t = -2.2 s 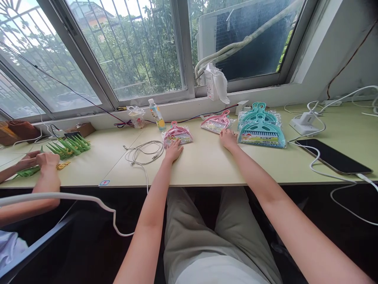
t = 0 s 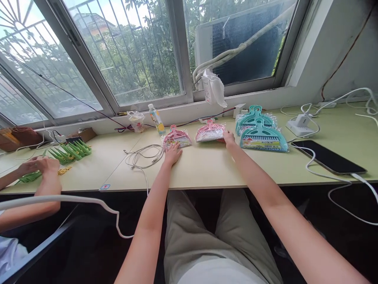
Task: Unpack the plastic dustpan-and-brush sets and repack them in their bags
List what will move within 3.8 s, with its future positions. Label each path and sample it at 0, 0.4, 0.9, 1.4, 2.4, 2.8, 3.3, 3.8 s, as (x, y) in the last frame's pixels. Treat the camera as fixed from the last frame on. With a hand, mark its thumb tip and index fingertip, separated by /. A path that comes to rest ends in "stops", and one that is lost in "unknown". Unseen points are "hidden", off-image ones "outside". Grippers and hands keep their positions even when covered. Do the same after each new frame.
pink plastic dustpan: (210, 132) (209, 135) (208, 134) (194, 131) (184, 135) (186, 135) (186, 135) (189, 137)
pink brush with white bristles: (210, 133) (209, 135) (208, 135) (194, 132) (185, 136) (187, 137) (187, 137) (189, 139)
clear plastic bag: (210, 132) (209, 135) (208, 134) (194, 131) (184, 135) (186, 135) (186, 135) (189, 137)
colorful paper label card: (210, 137) (210, 140) (211, 140) (197, 137) (188, 142) (189, 142) (187, 144) (188, 147)
small blue bagged dustpan set: hidden hidden hidden (204, 144) (216, 136) (220, 135) stops
right hand: (224, 132)/(222, 131) (225, 135)/(221, 136) (224, 130)/(220, 127) (211, 131)/(208, 127) (204, 143)/(204, 137) (208, 136)/(203, 124) (191, 151)/(184, 144) (191, 151)/(188, 144)

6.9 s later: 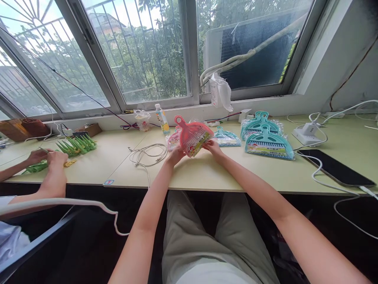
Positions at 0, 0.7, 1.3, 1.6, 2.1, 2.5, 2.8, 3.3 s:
pink plastic dustpan: (194, 136) (193, 145) (195, 147) (196, 148) (196, 148) (196, 149) (197, 148) (198, 146)
pink brush with white bristles: (194, 139) (194, 145) (196, 147) (196, 148) (196, 148) (197, 149) (197, 147) (198, 145)
clear plastic bag: (194, 136) (192, 145) (193, 146) (193, 147) (193, 147) (193, 148) (185, 145) (178, 144)
left hand: (187, 146)/(188, 140) (174, 140)/(178, 140) (179, 139)/(179, 142) (183, 140)/(183, 145) (177, 140)/(179, 143) (182, 143)/(182, 145) (174, 141)/(175, 143) (178, 140)/(174, 142)

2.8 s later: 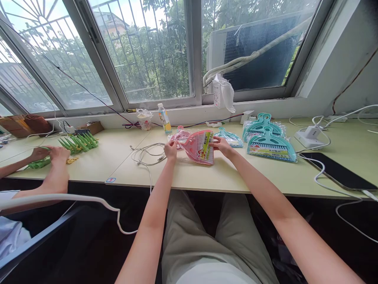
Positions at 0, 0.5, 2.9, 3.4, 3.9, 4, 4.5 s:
pink plastic dustpan: (199, 148) (200, 146) hidden (201, 162) stops
pink brush with white bristles: (200, 148) (200, 145) hidden (201, 162) stops
clear plastic bag: (188, 145) (181, 143) (154, 150) stops
colorful paper label card: (206, 146) (207, 144) (216, 139) (220, 143) (219, 150) (226, 160) (226, 160)
right hand: (207, 144)/(207, 139) (208, 143)/(210, 138) (216, 140)/(216, 140) (221, 145)/(222, 141) (218, 144)/(218, 142) (213, 142)/(213, 141) (194, 151)/(198, 150)

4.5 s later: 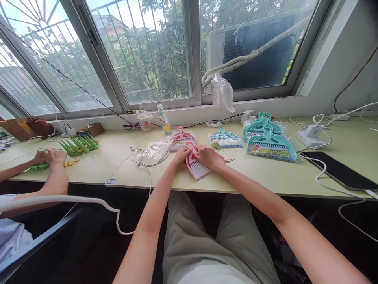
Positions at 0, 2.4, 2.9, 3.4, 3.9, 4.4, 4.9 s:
pink plastic dustpan: (201, 163) (186, 162) (187, 161) (189, 161) stops
pink brush with white bristles: (199, 164) (212, 154) (212, 156) stops
left hand: (192, 150)/(187, 157) (185, 149)/(181, 153) (182, 150)/(181, 153) (175, 144)/(178, 149) (173, 145)/(177, 148) (174, 145)/(178, 148) (187, 153)/(184, 154)
right hand: (194, 152)/(197, 151) (213, 139)/(215, 144) (216, 145)/(218, 148) (217, 142)/(218, 146) (219, 142)/(219, 146) (215, 146)/(215, 145) (215, 147)/(214, 147)

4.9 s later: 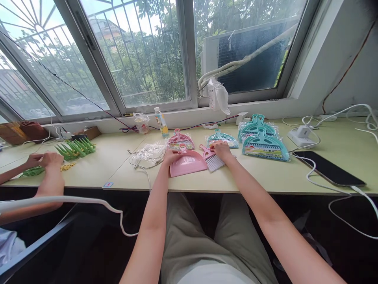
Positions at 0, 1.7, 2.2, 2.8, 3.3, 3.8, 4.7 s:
pink plastic dustpan: (188, 163) (199, 164) (197, 165) (198, 164) (188, 154) (189, 154) (192, 157)
pink brush with white bristles: (211, 159) (198, 164) (197, 165) (197, 165) (188, 155) (189, 155) (192, 158)
colorful paper label card: hidden (224, 164) hidden hidden hidden (220, 158) (208, 143)
left hand: (184, 154)/(181, 155) (195, 154)/(196, 153) (195, 155)/(193, 157) (195, 155)/(193, 157) (181, 146)/(179, 144) (181, 146)/(180, 145) (187, 153)/(185, 153)
right hand: (212, 148)/(211, 149) (197, 151)/(198, 156) (195, 154)/(200, 159) (195, 152)/(198, 157) (206, 152)/(205, 145) (214, 158)/(209, 149) (206, 137)/(213, 145)

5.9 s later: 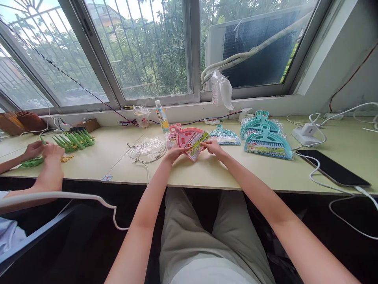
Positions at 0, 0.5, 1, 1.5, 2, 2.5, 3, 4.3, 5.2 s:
pink plastic dustpan: (191, 140) (191, 138) (192, 137) (193, 137) (193, 137) (194, 138) (195, 139) (198, 138) (197, 141)
pink brush with white bristles: (191, 140) (191, 139) (192, 138) (193, 137) (193, 138) (194, 139) (195, 140) (198, 139) (197, 142)
clear plastic bag: (148, 148) (148, 148) (148, 148) (148, 148) (148, 148) (148, 147) (153, 146) (170, 143) (171, 144)
left hand: (191, 149)/(190, 137) (191, 148)/(187, 136) (192, 147)/(188, 132) (192, 150)/(189, 133) (191, 149)/(189, 134) (163, 140)/(163, 136) (165, 143)/(167, 143) (186, 149)/(187, 148) (175, 149)/(176, 142)

